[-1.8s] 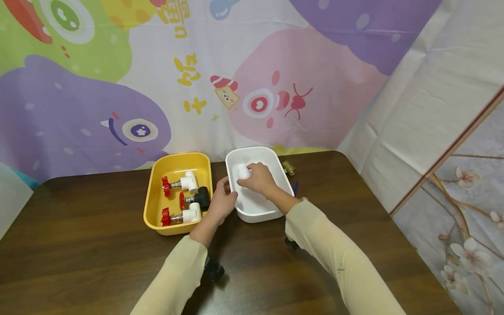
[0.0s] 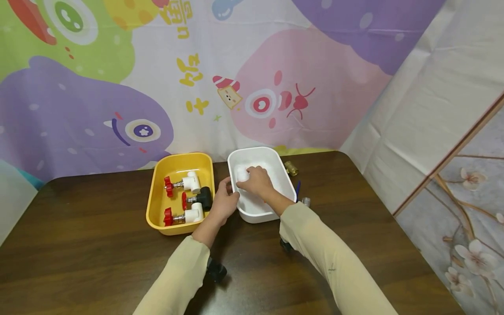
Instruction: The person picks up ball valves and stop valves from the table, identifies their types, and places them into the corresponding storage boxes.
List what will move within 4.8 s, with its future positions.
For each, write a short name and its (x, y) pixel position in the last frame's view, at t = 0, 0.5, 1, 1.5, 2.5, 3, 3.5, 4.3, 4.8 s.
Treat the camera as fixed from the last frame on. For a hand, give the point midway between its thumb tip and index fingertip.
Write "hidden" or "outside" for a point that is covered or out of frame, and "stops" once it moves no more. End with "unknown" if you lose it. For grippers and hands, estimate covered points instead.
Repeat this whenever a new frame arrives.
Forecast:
right hand: (241, 176) (240, 177) (240, 178) (240, 177) (240, 179) (240, 179) (240, 176) (251, 167) (267, 164)

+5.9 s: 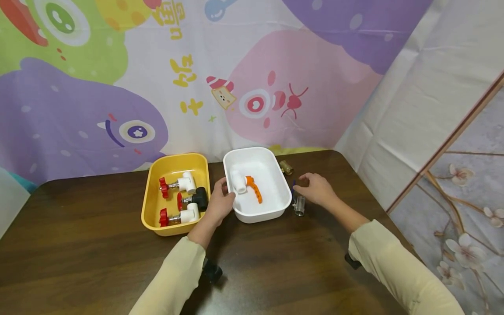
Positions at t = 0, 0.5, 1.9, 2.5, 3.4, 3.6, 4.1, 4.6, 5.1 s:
steel ball valve with blue handle: (298, 204) (299, 205) (297, 200) (296, 196) (301, 188) (299, 185) (288, 178) (277, 172) (268, 170)
right hand: (292, 182) (291, 192) (287, 198) (288, 198) (295, 189) (295, 186) (288, 176) (278, 171) (269, 170)

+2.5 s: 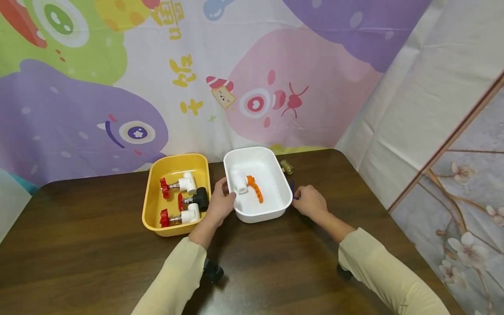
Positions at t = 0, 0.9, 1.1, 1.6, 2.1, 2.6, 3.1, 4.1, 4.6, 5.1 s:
steel ball valve with blue handle: (296, 197) (301, 189) (302, 186) (295, 176) (285, 172) (277, 171) (271, 171) (263, 174) (261, 176) (260, 179)
right hand: (289, 197) (295, 188) (295, 185) (289, 176) (279, 171) (270, 170) (264, 170) (256, 172) (255, 174) (255, 178)

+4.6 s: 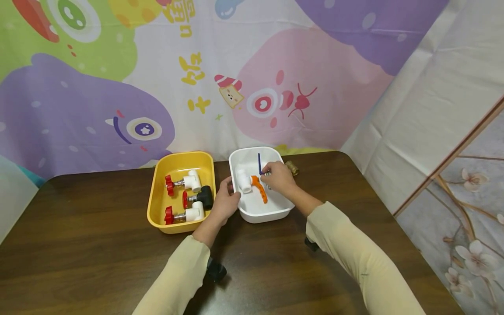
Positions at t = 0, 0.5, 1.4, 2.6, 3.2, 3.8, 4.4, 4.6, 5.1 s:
steel ball valve with blue handle: (266, 176) (265, 179) (265, 180) (264, 183) (264, 183) (269, 188) stops
right hand: (260, 174) (259, 178) (261, 181) (260, 182) (260, 182) (261, 174) (275, 161) (279, 160) (287, 161)

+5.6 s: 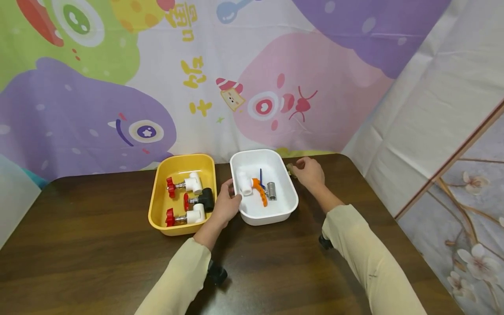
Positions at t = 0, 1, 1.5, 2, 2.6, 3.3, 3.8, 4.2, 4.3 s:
brass ball valve with red-orange handle: (292, 169) (293, 170) (292, 170) (293, 170) (293, 170) (298, 169) (299, 162) (296, 160) (294, 159)

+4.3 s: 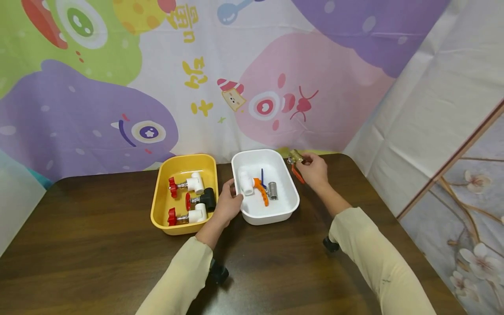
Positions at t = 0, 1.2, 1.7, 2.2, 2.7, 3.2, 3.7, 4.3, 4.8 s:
brass ball valve with red-orange handle: (295, 159) (276, 160) (267, 162) (261, 165) (260, 168) stops
right hand: (295, 159) (276, 160) (268, 162) (263, 165) (261, 168) (259, 169) stops

